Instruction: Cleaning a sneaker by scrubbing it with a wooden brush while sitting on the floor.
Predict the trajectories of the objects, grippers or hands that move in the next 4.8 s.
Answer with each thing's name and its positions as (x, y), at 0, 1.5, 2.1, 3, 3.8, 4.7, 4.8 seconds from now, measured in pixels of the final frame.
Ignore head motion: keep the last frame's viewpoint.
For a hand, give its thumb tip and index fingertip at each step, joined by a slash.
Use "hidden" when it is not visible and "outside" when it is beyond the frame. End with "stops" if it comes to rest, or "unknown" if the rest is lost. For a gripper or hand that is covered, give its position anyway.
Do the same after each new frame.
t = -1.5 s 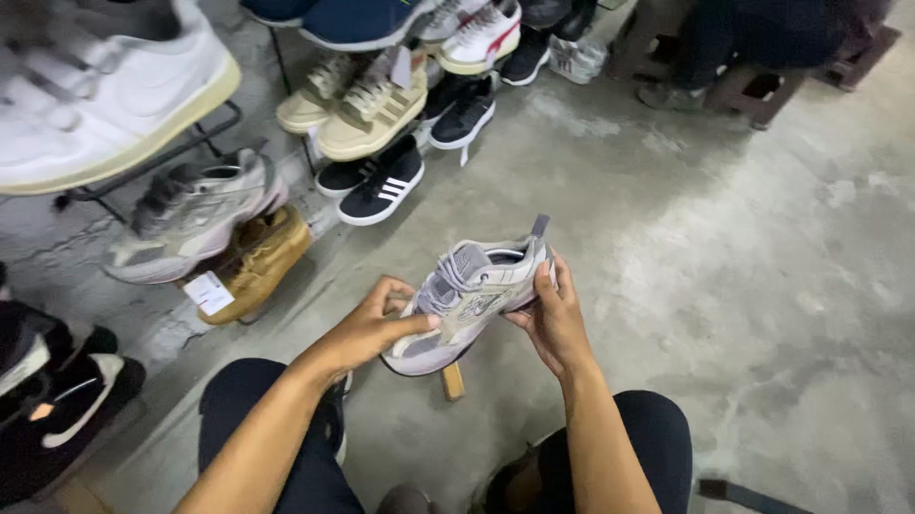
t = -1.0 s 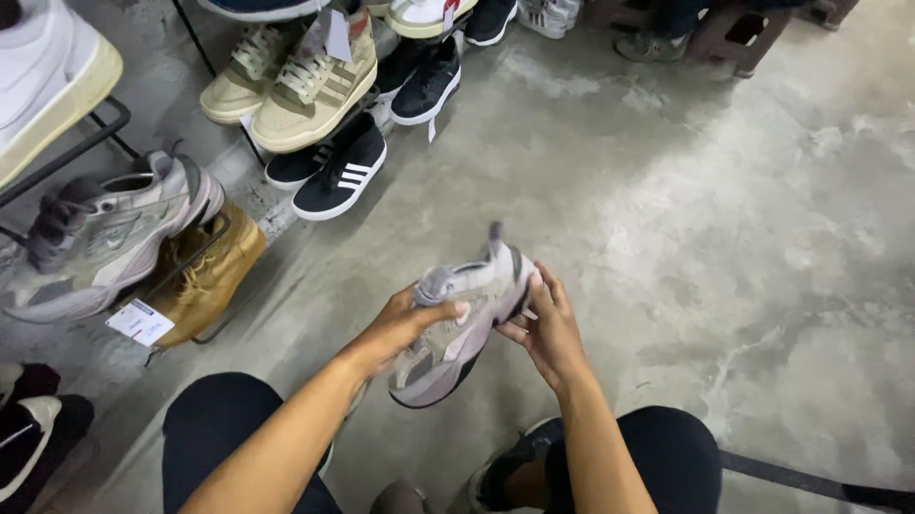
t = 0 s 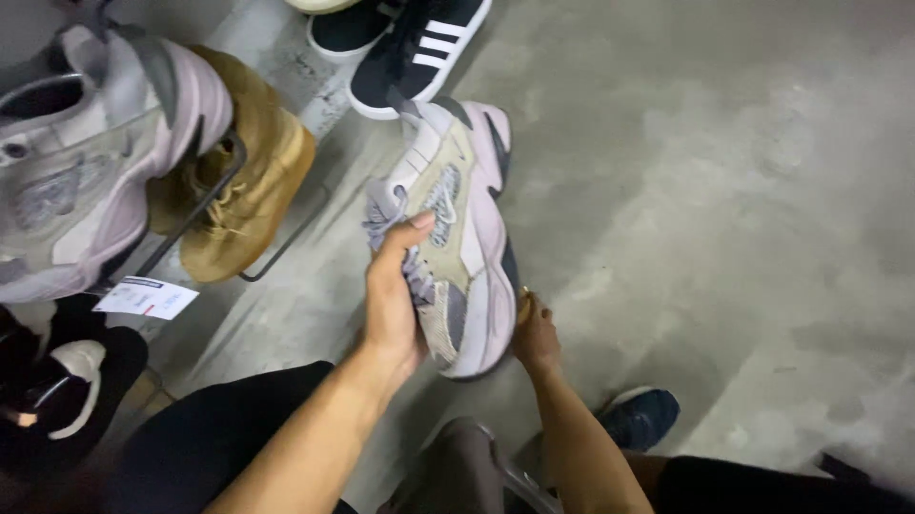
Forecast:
grey and lilac sneaker: (450, 236) (665, 350) (665, 344) (648, 335) (646, 338) (644, 324) (640, 312)
wooden shoe brush: (523, 307) (834, 357) (878, 323) (807, 324) (791, 321) (796, 296) (810, 294)
left hand: (433, 206)/(446, 201) (704, 321)/(641, 222) (696, 335)/(648, 242) (734, 326)/(621, 226) (685, 299)/(624, 238) (665, 280)/(630, 237) (615, 272)/(609, 264)
right hand: (513, 338)/(528, 307) (774, 342)/(859, 279) (785, 306)/(903, 245) (720, 302)/(832, 237) (711, 310)/(805, 243) (745, 280)/(817, 215) (762, 269)/(821, 204)

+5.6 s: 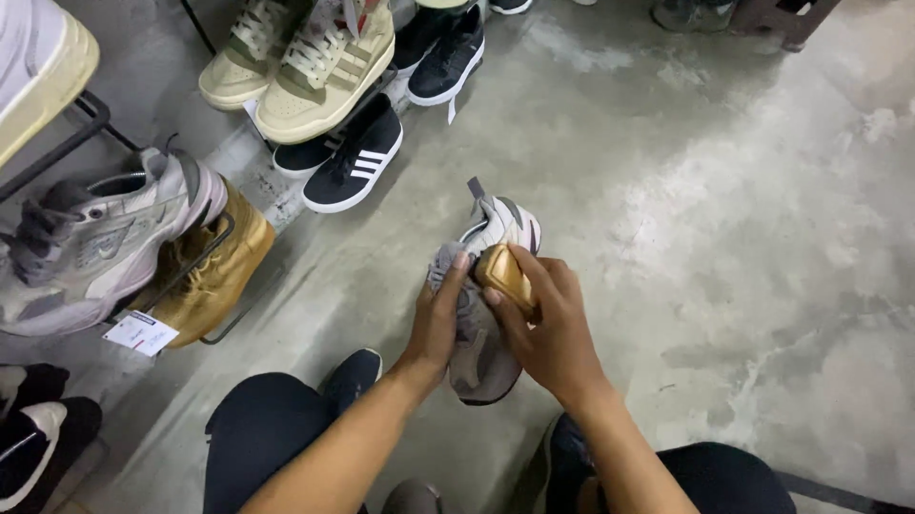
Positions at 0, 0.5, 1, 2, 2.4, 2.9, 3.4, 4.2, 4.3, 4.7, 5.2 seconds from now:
grey and lilac sneaker: (483, 297) (476, 296) (483, 302) (489, 307) (492, 312) (485, 313) (492, 320) (486, 307) (484, 302) (479, 296) (485, 315)
wooden shoe brush: (508, 278) (510, 275) (529, 265) (525, 270) (529, 271) (540, 272) (560, 269) (546, 264) (524, 276) (514, 288) (537, 281)
left hand: (485, 243)/(476, 243) (471, 254)/(453, 244) (468, 256)/(473, 251) (477, 267)/(476, 261) (491, 272)/(490, 285) (489, 270)/(483, 283) (491, 283)/(483, 270) (483, 265)/(480, 255) (484, 257)/(481, 246) (479, 257)/(480, 246) (502, 283)/(496, 259)
right hand: (487, 295)/(511, 246) (485, 291)/(515, 244) (510, 278)/(542, 238) (496, 275)/(530, 235) (502, 277)/(533, 238) (514, 275)/(548, 236) (533, 266)/(568, 233) (524, 265)/(558, 229) (496, 284)/(533, 241) (486, 294)/(524, 248) (537, 271)/(552, 238)

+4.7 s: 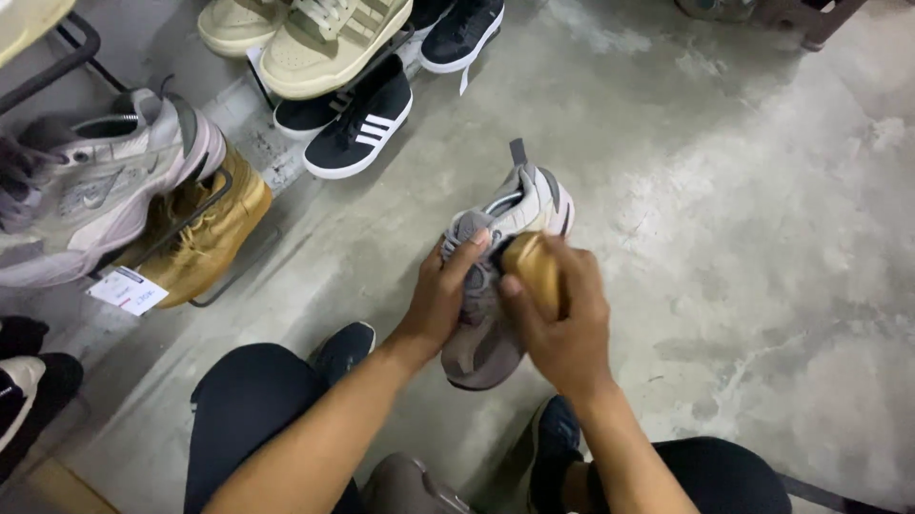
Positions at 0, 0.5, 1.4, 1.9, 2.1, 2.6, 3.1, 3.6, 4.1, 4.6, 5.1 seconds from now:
grey and lilac sneaker: (495, 278) (500, 299) (427, 235) (427, 239) (425, 241) (432, 242) (429, 238) (431, 227) (446, 240) (458, 240) (473, 255)
wooden shoe brush: (533, 273) (556, 267) (489, 306) (519, 284) (494, 297) (518, 286) (506, 292) (491, 309) (508, 305) (517, 296) (513, 303)
left hand: (501, 238)/(498, 226) (525, 267)/(513, 241) (459, 217)/(392, 226) (459, 215)/(386, 229) (457, 215)/(387, 227) (465, 221)/(393, 227) (464, 219)/(389, 224) (466, 208)/(396, 210) (467, 216)/(434, 211) (475, 219)/(446, 217) (486, 226)/(460, 227)
right hand: (504, 277)/(547, 232) (559, 256)/(575, 223) (472, 319)/(493, 277) (499, 293)/(531, 257) (469, 308)/(496, 265) (501, 291)/(529, 259) (485, 300)/(519, 262) (481, 322)/(499, 278) (499, 320)/(516, 271) (510, 306)/(531, 260) (500, 313)/(523, 265)

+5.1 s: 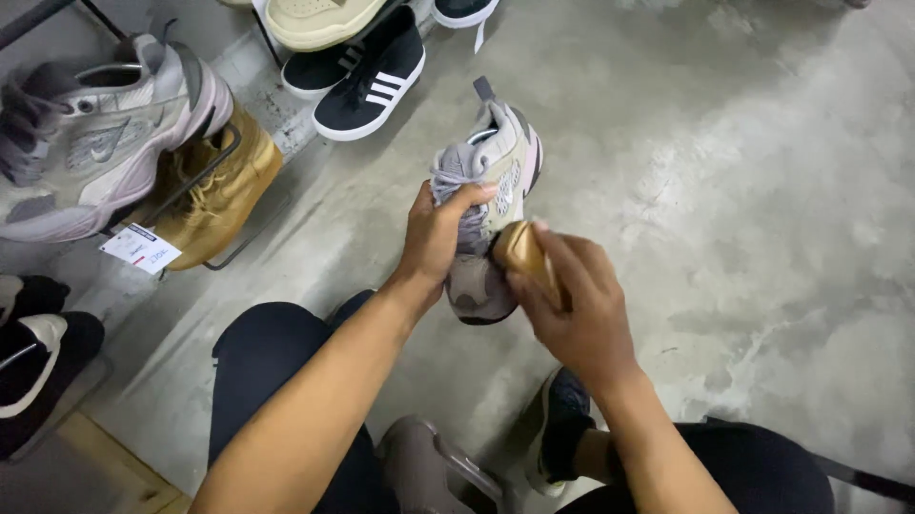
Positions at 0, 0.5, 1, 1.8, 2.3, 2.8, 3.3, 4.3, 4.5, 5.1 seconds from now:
grey and lilac sneaker: (488, 211) (505, 224) (477, 259) (487, 283) (505, 309) (522, 284) (528, 259) (534, 240) (532, 235) (559, 258)
wooden shoe brush: (528, 261) (539, 267) (525, 297) (553, 257) (564, 275) (578, 276) (572, 260) (594, 241) (580, 263) (621, 302)
left hand: (501, 180)/(474, 182) (517, 186)/(488, 186) (483, 224)/(483, 229) (497, 216)/(497, 214) (530, 238)/(482, 245) (535, 224)/(507, 215) (561, 177)/(481, 186) (537, 191)/(524, 177) (539, 188)/(524, 179) (564, 204)/(553, 183)
right hand: (514, 272)/(539, 222) (515, 284)/(546, 231) (504, 309)/(520, 263) (547, 259)/(556, 221) (561, 279)/(568, 225) (572, 282)/(585, 231) (554, 272)/(572, 224) (585, 256)/(614, 203) (559, 287)/(580, 218) (582, 314)/(634, 250)

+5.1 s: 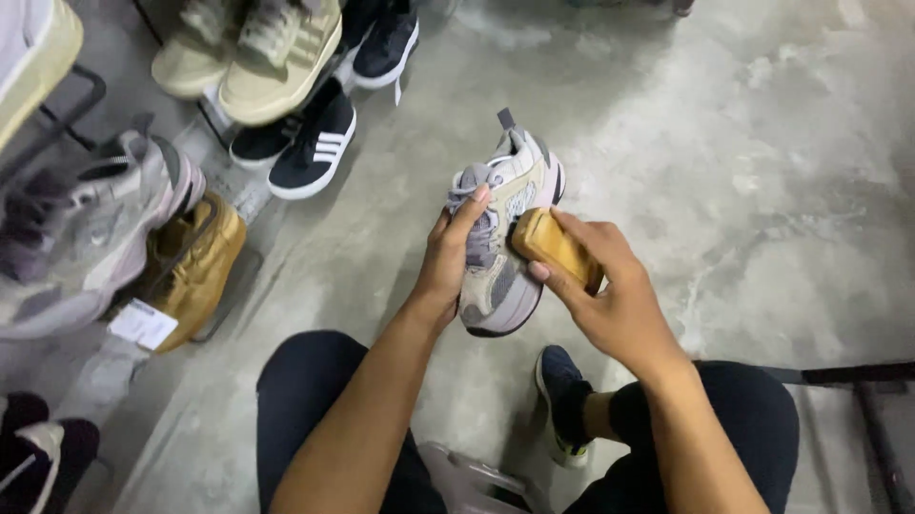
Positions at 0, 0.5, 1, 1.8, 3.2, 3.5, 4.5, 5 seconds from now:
grey and lilac sneaker: (503, 233) (497, 239) (509, 224) (515, 222) (531, 229) (523, 224) (515, 229) (510, 230)
wooden shoe brush: (555, 250) (528, 235) (542, 210) (549, 206) (569, 227) (565, 239) (559, 246) (554, 244)
left hand: (494, 187)/(484, 183) (495, 198)/(485, 194) (518, 180)/(509, 188) (522, 188)/(508, 200) (535, 198)/(519, 208) (524, 195)/(508, 202) (519, 201)/(498, 206) (513, 197)/(492, 206)
right hand: (531, 268)/(552, 211) (510, 256)/(523, 202) (530, 224)/(548, 178) (538, 217)/(558, 177) (559, 237)/(578, 195) (552, 253)/(573, 206) (544, 254)/(564, 215) (537, 248)/(557, 210)

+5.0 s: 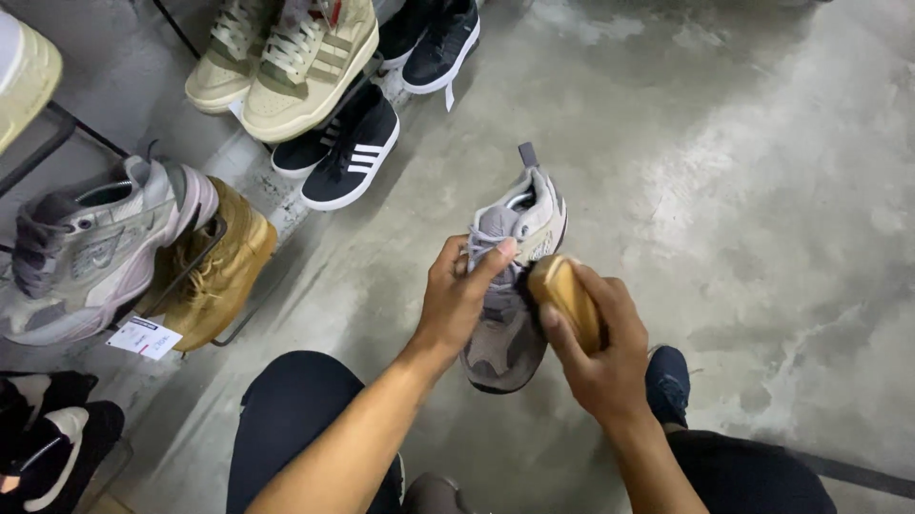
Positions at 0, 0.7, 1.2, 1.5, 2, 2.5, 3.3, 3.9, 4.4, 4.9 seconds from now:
wooden shoe brush: (566, 303) (569, 298) (567, 299) (561, 306) (566, 294) (564, 297) (557, 302) (576, 284) (560, 302) (564, 290)
right hand: (544, 306)/(577, 261) (549, 299)/(580, 258) (546, 298)/(580, 260) (547, 317)/(567, 275) (563, 293)/(586, 259) (556, 305)/(574, 271) (545, 313)/(564, 261) (569, 284)/(591, 251) (551, 313)/(566, 264) (550, 295)/(582, 257)

